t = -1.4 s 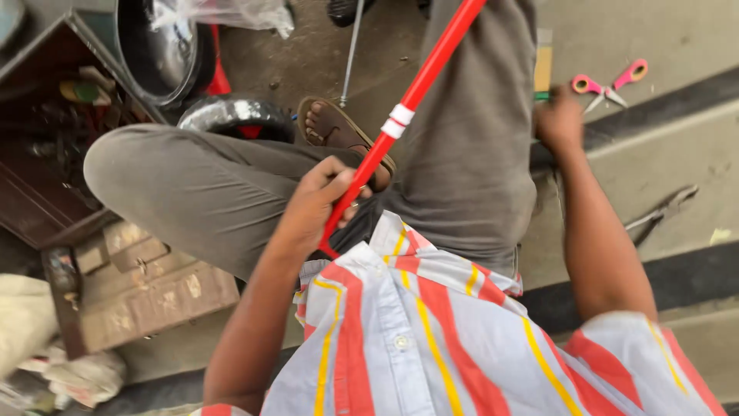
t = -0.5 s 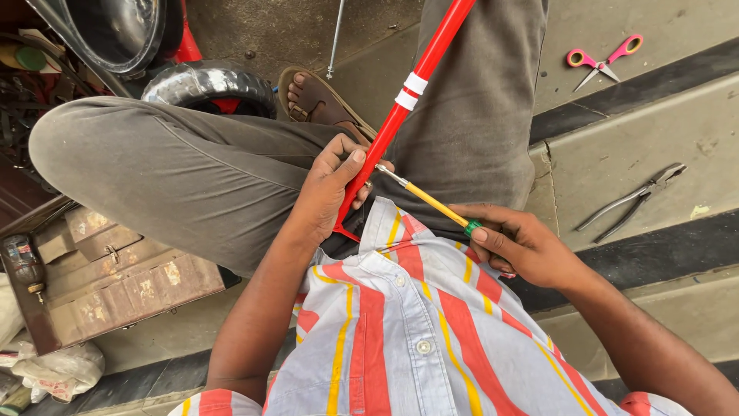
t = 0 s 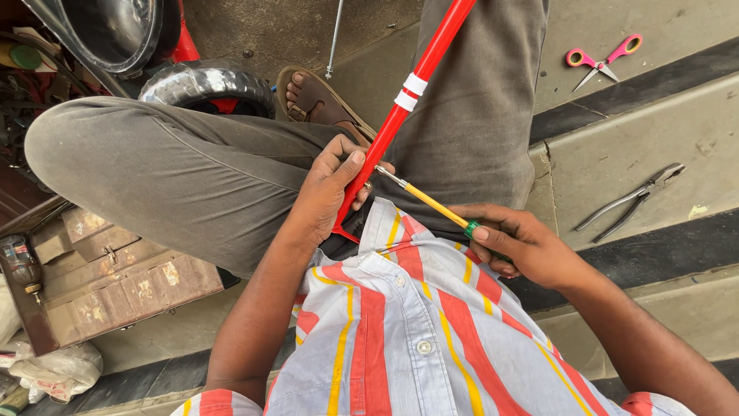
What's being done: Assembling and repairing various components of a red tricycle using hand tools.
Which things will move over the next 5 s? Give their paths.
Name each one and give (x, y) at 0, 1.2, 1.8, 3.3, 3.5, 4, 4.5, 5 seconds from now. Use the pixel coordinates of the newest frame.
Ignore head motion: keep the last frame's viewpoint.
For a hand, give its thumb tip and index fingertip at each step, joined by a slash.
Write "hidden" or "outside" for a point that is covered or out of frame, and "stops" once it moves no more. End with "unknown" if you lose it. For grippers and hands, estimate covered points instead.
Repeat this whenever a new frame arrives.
red metal tube with white bands: (411, 95) (428, 90) (447, 61) (476, 72) (473, 68) outside (506, 15) (564, 35)
yellow screwdriver with green handle: (448, 213) (465, 202) (472, 202) (462, 213) (469, 199) (401, 155) (401, 152) (447, 144)
left hand: (359, 148)/(362, 160) (370, 151)/(370, 163) (380, 143)/(381, 162) (392, 142)/(394, 158) (392, 141)/(398, 157) (394, 162)/(400, 165) (372, 154)/(371, 158) (430, 148)/(414, 161)
right hand: (476, 233)/(450, 213) (494, 223)/(480, 195) (491, 222)/(507, 204) (469, 225)/(478, 219) (473, 213)/(481, 212) (381, 177)/(404, 159) (382, 176)/(389, 160) (431, 171)/(422, 169)

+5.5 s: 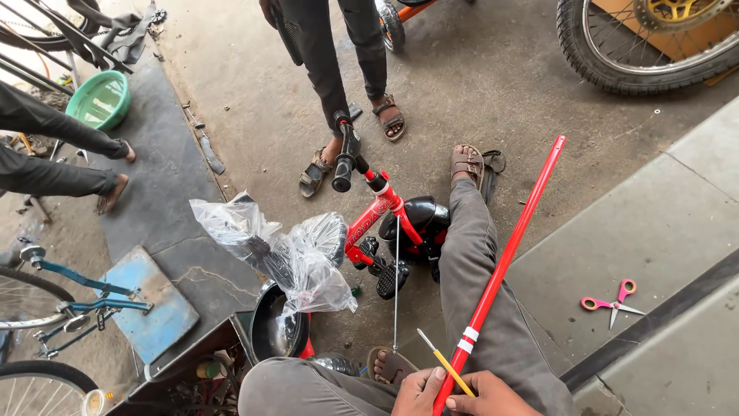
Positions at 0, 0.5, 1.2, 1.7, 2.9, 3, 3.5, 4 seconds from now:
red metal tube with white bands: (494, 283) (496, 281) (489, 280) (490, 281) (508, 277) (502, 282) (476, 330) (474, 322)
yellow screwdriver with green handle: (454, 374) (456, 372) (448, 368) (479, 389) (418, 384) (428, 378) outside outside
left hand: (439, 368)/(446, 384) (434, 379)/(432, 388) (427, 364)/(438, 383) (431, 374)/(433, 387) (423, 370)/(430, 376) (433, 391)/(444, 391) (434, 391)/(436, 410) (426, 382)/(431, 397)
right hand: (449, 403)/(447, 401) (450, 401)/(451, 399) (438, 394)/(443, 398) (486, 415)/outside (425, 399)/(432, 376) (432, 402)/(439, 383) outside outside

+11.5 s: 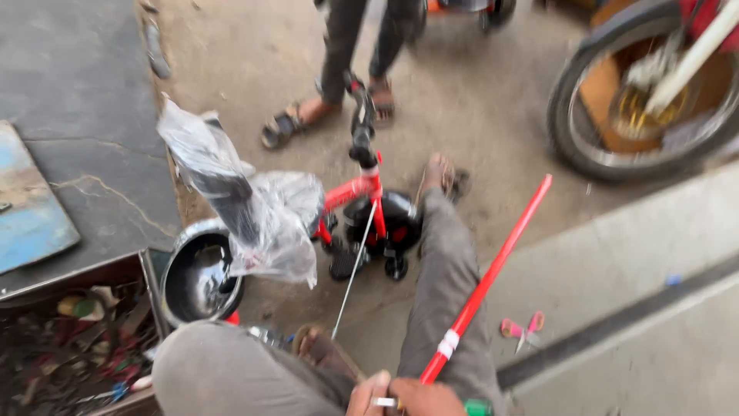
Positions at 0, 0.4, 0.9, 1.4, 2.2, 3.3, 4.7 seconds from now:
red metal tube with white bands: (476, 298) (467, 296) (477, 297) (499, 301) (494, 293) (430, 399) (431, 384)
yellow screwdriver with green handle: (427, 406) (560, 336) outside outside outside outside outside
left hand: (385, 398)/(383, 410) (405, 370)/(397, 393) (419, 375)/(418, 392) (451, 404)/(424, 413) (451, 390)/(426, 386) (402, 318)/(405, 342) (448, 299)/(445, 310)
right hand: (396, 404)/(398, 392) (546, 316)/(548, 314) (566, 340)/(576, 332) (509, 258)/(509, 256) (497, 287)/(490, 275) outside/(412, 400) outside/(600, 415)

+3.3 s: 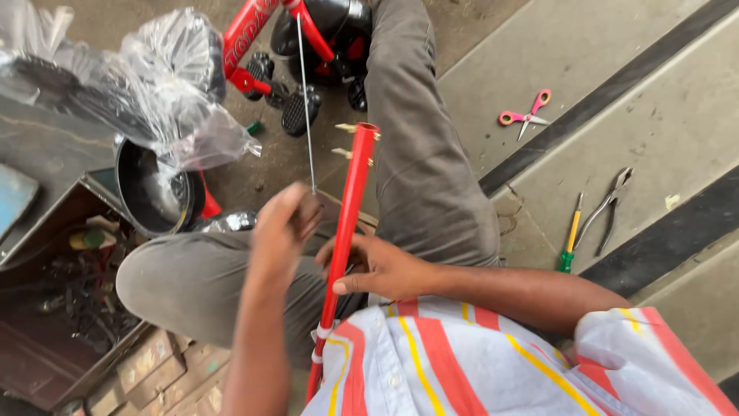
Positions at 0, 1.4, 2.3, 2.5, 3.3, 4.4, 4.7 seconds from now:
red metal tube with white bands: (338, 260) (351, 241) stops
yellow screwdriver with green handle: (572, 235) (553, 225) (427, 193) (429, 192) (423, 181) (391, 184) (406, 176)
left hand: (289, 192)/(300, 215) (355, 149)/(360, 160) (361, 146)/(368, 163) (363, 146)/(367, 166) (363, 153)/(369, 165) (355, 141)/(361, 161) (356, 144)/(363, 164)
right hand: (336, 283)/(323, 265) (552, 221)/(566, 205) (424, 185)/(406, 193) (425, 184)/(407, 193) (427, 174)/(424, 195) (412, 172)/(410, 164) (419, 163)/(425, 153)

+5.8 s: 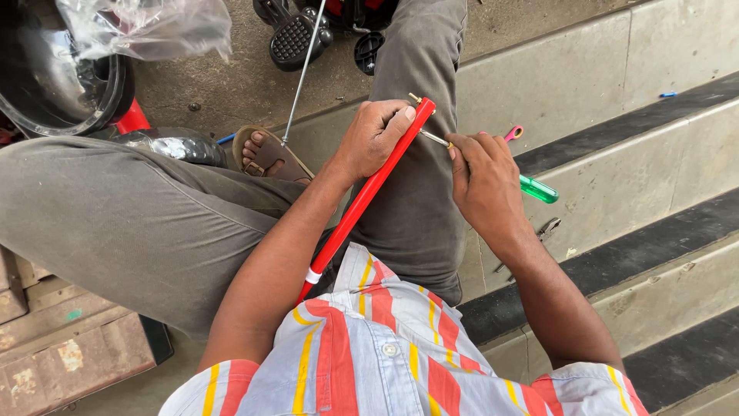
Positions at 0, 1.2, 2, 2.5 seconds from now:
left hand: (411, 108)/(404, 133) (410, 106)/(402, 129) (405, 94)/(405, 126) (414, 99)/(415, 125)

